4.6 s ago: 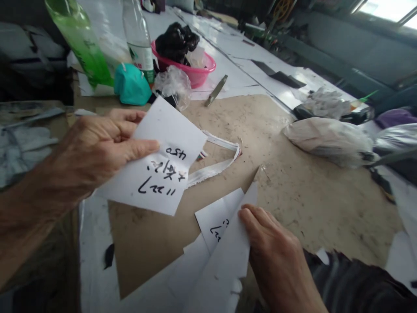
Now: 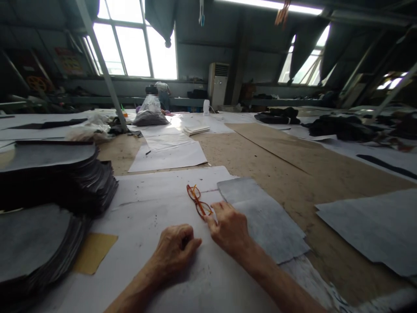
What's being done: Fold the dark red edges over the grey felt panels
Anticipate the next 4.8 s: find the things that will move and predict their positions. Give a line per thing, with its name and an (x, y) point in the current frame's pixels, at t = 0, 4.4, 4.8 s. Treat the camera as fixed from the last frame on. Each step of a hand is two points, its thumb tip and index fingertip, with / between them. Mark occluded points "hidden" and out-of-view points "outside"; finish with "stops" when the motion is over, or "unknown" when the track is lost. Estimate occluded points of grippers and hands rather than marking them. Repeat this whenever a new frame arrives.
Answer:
left hand: (199, 238)/(188, 247) (229, 258)/(214, 235) (237, 202)/(234, 201)
right hand: (209, 217)/(211, 213) (326, 232)/(327, 222) (279, 212)/(283, 207)

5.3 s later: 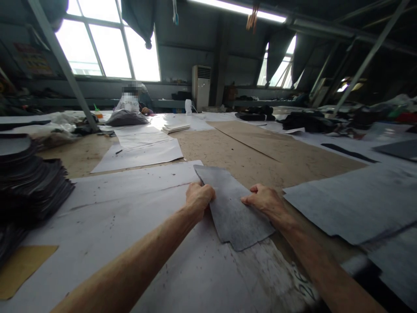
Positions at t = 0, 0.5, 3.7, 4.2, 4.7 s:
thin stack of grey felt panels: (233, 207) (170, 277) (269, 232) stops
left hand: (215, 185)/(213, 190) (141, 248)/(148, 233) (153, 216)/(154, 223) (158, 267)/(163, 249) (161, 255)/(173, 246)
right hand: (246, 199)/(251, 192) (213, 250)/(205, 241) unknown

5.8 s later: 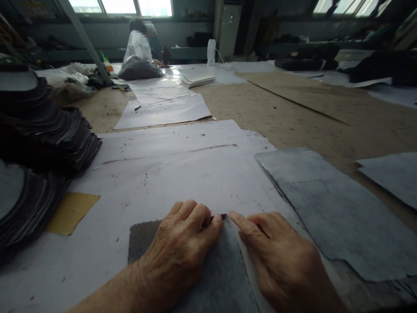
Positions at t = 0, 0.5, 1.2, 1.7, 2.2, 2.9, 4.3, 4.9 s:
grey felt panel with dark red edge: (194, 274) (196, 289) (173, 285) (148, 288) (137, 276) (133, 272) (137, 266) (156, 244)
left hand: (212, 229)/(224, 219) (186, 231)/(208, 222) (183, 236)/(195, 225) (143, 236)/(164, 226) (129, 236)/(149, 226) (101, 274)/(130, 255) (132, 225)/(135, 233) (127, 204)/(130, 216)
right hand: (248, 230)/(231, 214) (249, 239)/(224, 217) (211, 237)/(197, 225) (204, 236)/(180, 219) (169, 239)/(161, 226) (178, 239)/(144, 223) (163, 211)/(169, 223) (185, 185)/(197, 195)

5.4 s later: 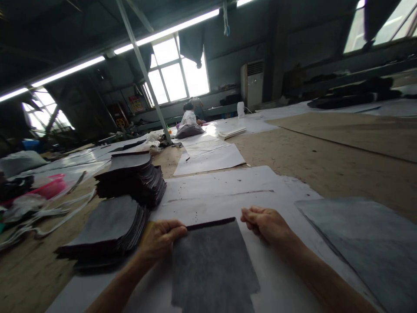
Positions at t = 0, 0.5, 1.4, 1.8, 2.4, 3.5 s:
grey felt panel with dark red edge: (212, 265) (204, 229) (220, 206) stops
grey felt panel with dark red edge: hidden hidden hidden outside (415, 261) outside
left hand: (188, 228)/(186, 237) (192, 203)/(192, 205) (226, 228)/(227, 212) (226, 232)/(227, 211) (289, 289)/(302, 267) outside/(405, 305)
right hand: (240, 211)/(243, 223) (230, 234)/(227, 231) (237, 222)/(233, 214) (362, 293)/(356, 270) outside outside

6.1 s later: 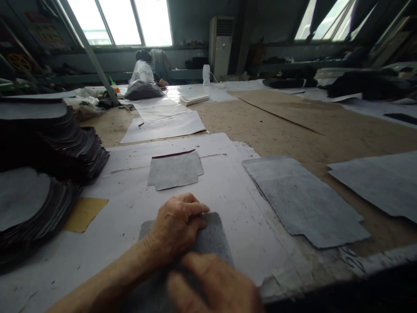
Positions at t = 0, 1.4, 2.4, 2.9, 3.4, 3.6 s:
grey felt panel with dark red edge: (189, 261) (191, 261) (186, 265) (182, 268) (170, 270) (171, 266)
left hand: (201, 221)/(212, 214) (212, 229)/(219, 223) (181, 229)/(194, 218) (183, 231)/(194, 220) (154, 228)/(174, 220) (158, 233)/(174, 221)
right hand: (160, 278)/(161, 260) (238, 233)/(218, 215) (226, 236)/(207, 222) (217, 225)/(200, 220) (208, 232)/(188, 221) (203, 236)/(182, 220)

